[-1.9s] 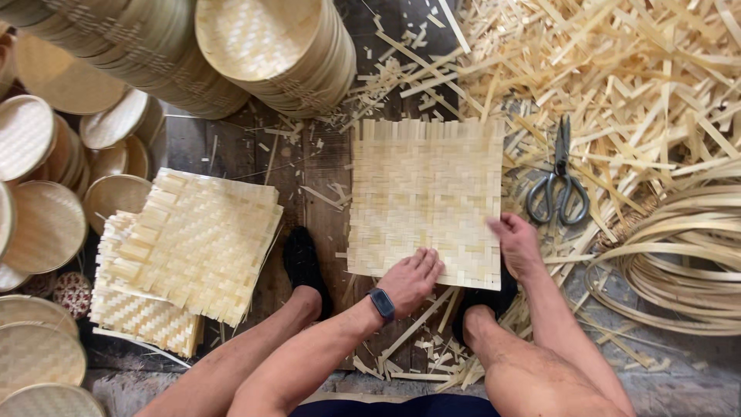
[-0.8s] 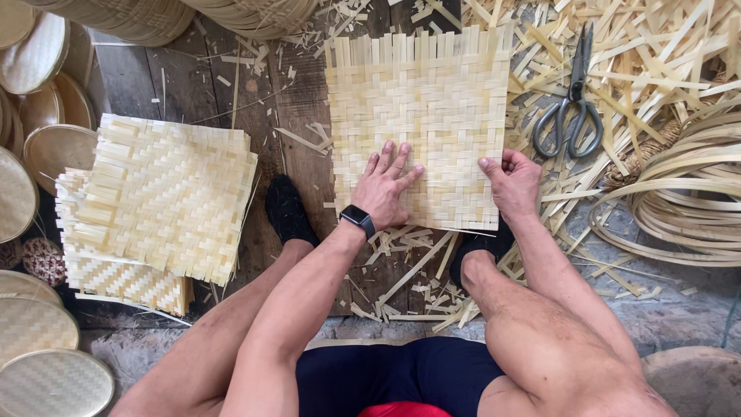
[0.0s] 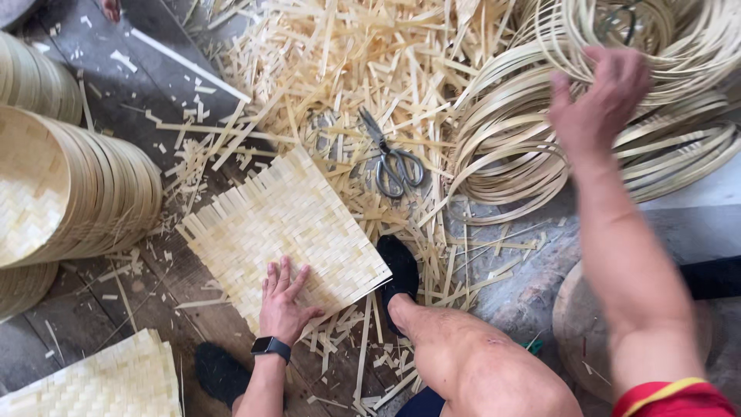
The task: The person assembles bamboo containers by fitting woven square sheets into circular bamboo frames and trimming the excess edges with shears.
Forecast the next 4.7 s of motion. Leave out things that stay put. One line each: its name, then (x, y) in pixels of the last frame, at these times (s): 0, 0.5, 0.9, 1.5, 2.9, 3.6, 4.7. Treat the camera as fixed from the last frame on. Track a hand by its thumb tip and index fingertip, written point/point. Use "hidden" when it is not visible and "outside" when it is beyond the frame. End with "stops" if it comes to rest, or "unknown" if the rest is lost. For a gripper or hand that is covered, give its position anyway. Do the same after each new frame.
thin bamboo hoop: hidden (695, 6) outside (297, 205) (364, 338) (298, 271) (303, 245)
left hand: (322, 313)/(308, 264) (321, 311)/(304, 261) (325, 308)/(306, 263) (191, 234)/(223, 233) (234, 259)/(281, 296) (184, 256)/(216, 270) (256, 277)/(247, 270)
right hand: (558, 84)/(581, 67) (621, 65)/(623, 72) (726, 46)/(721, 52) (368, 216)/(377, 152) (280, 301)/(272, 296) (333, 176)/(346, 203) (344, 212)/(342, 200)

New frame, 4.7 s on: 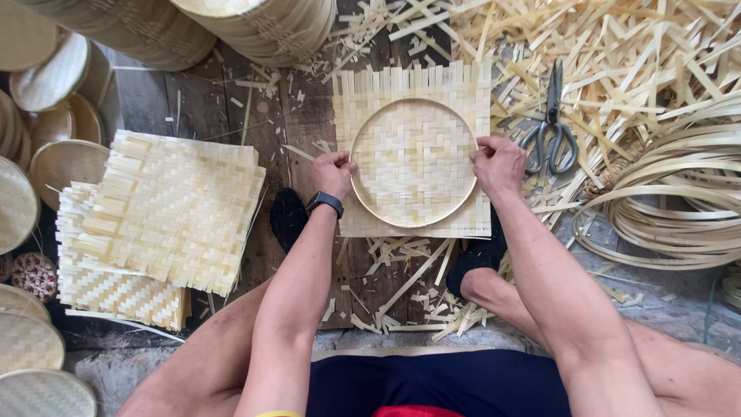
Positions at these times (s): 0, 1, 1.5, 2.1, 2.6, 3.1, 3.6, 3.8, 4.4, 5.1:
woven bamboo sheet: (413, 153) (413, 153) (413, 153) (416, 139) (417, 134) (414, 160) (406, 165) (409, 163) (395, 154) (399, 164)
thin bamboo hoop: (413, 162) (415, 161) (413, 162) (419, 158) (420, 154) (413, 162) (406, 166) (408, 166) (394, 155) hidden
metal shears: (551, 124) (551, 124) (551, 124) (551, 124) (551, 124) (551, 124) (551, 124) (551, 124) (551, 124) (521, 133)
left hand: (353, 165)/(348, 154) (354, 161)/(349, 151) (352, 162)/(347, 155) (411, 97)/(410, 89) (414, 94)/(415, 88) (417, 99)/(405, 112) (412, 99)/(402, 112) (392, 99)/(387, 106) (388, 112)/(371, 113) (354, 189)/(351, 167)
right hand: (475, 154)/(481, 141) (476, 153)/(483, 147) (474, 157)/(483, 150) (380, 221)/(384, 177) (380, 211)/(384, 179) (427, 103)/(427, 104) (445, 102)/(443, 133) (445, 101)/(443, 132) (500, 80)/(505, 90) (505, 168)/(534, 156)

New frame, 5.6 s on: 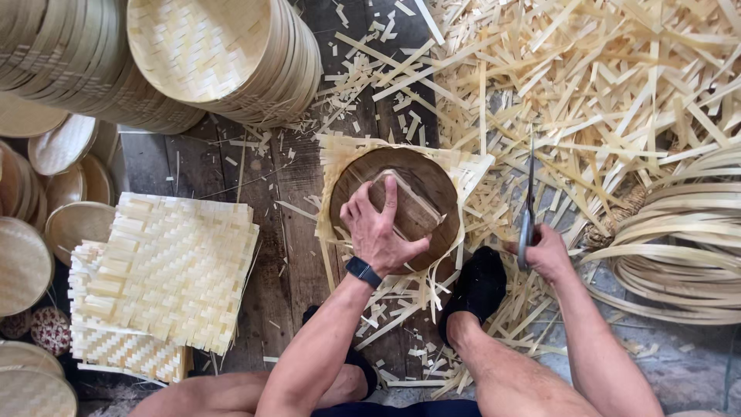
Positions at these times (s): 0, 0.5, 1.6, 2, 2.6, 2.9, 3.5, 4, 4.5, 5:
woven bamboo sheet: (396, 205) (401, 206) (404, 210) (398, 211) (400, 216) (400, 217) (399, 217) (398, 220) (402, 220) (406, 221)
metal shears: (528, 214) (478, 222) (485, 192) (482, 184) (472, 191) (466, 188) (479, 195) (469, 187) (473, 187) (471, 199)
round wooden mold: (395, 210) (403, 211) (406, 215) (401, 214) (399, 218) (402, 219) (401, 219) (399, 221) (404, 221) (407, 222)
left hand: (422, 242)/(389, 177) (436, 227)/(395, 174) (423, 248)/(416, 181) (430, 244)/(405, 178) (427, 241)/(411, 180) (421, 249)/(424, 191) (433, 240)/(389, 186) (429, 241)/(404, 185) (420, 257)/(427, 201) (439, 230)/(399, 183)
right hand: (507, 246)/(526, 240) (470, 236)/(500, 229) (496, 193)/(513, 191) (503, 192)/(516, 195) (497, 196)/(510, 196) (476, 199)/(499, 198) (497, 205)/(514, 196) (491, 190)/(502, 188) (483, 193)/(500, 186) (480, 197)/(496, 183)

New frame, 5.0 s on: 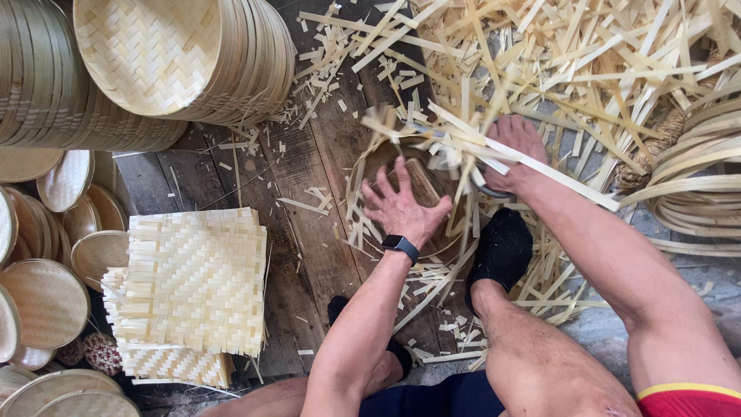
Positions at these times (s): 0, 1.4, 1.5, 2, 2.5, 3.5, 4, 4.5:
thin bamboo hoop: hidden hidden hidden (401, 207) (401, 206) (413, 206) (408, 210) (404, 189)
metal shears: (477, 162) (467, 148) (484, 150) (491, 143) (473, 129) (565, 116) stops
left hand: (447, 201)/(396, 158) (436, 224)/(400, 156) (429, 230)/(406, 158) (436, 229)/(400, 161) (433, 238)/(419, 175) (412, 147)/(403, 145) (353, 206)/(348, 203) (382, 236)/(384, 236)
right hand: (488, 158)/(504, 139) (486, 167)/(503, 130) (497, 149)/(515, 148) (502, 144)/(523, 151) (501, 151)/(518, 156) (463, 183)/(469, 187) (458, 202)/(461, 205) (451, 215)/(451, 220)

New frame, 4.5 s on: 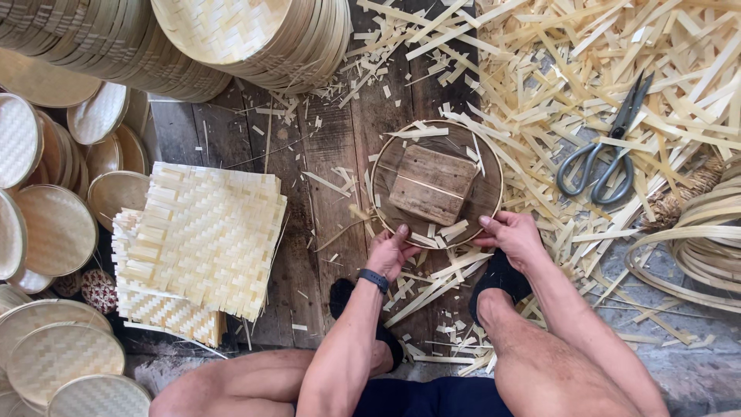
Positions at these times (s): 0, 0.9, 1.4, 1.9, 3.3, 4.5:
woven bamboo sheet: (437, 184) (464, 139) (370, 150) (424, 178) (453, 177) (405, 83)
thin bamboo hoop: (437, 184) (464, 139) (370, 150) (424, 178) (453, 177) (405, 83)
metal shears: (609, 145) (609, 145) (609, 145) (609, 145) (603, 164) (592, 153)
round wooden mold: (435, 184) (482, 175) (475, 188) (445, 193) stops
left hand: (405, 227)/(405, 227) (422, 182)/(414, 151) (283, 109)/(306, 120) (373, 116)/(375, 117) (401, 254)/(428, 239) (343, 164)/(366, 147)
right hand: (480, 217)/(477, 223) (454, 187)/(491, 144) (503, 208)/(481, 183) (512, 219)/(510, 220) (576, 203)/(584, 191) (578, 189)/(616, 173)

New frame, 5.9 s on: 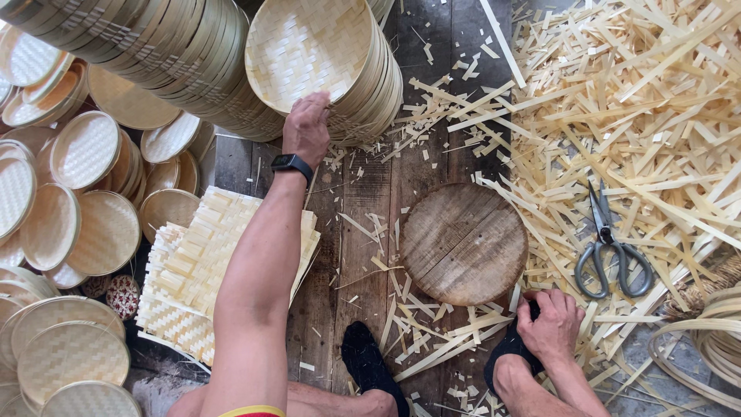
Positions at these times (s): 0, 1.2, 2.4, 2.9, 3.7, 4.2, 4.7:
woven bamboo sheet: (309, 49) (331, 54) stops
thin bamboo hoop: (309, 49) (331, 54) stops
woven bamboo sheet: (232, 255) (463, 229) (468, 221) (478, 214) (479, 221) (491, 236) (491, 236)
thin bamboo hoop: hidden hidden hidden hidden outside (570, 209) (496, 236)
left hand: (320, 108)/(325, 88) (458, 322)/(469, 300) (444, 309)/(468, 262) (454, 298)/(474, 253) (472, 282)/(472, 241) (417, 189)/(432, 219) (378, 208)/(391, 235)
right hand: (522, 302)/(528, 297) (561, 269)/(525, 263) (524, 255)/(534, 249) outside outside (676, 390)/outside (686, 242)/(618, 269)

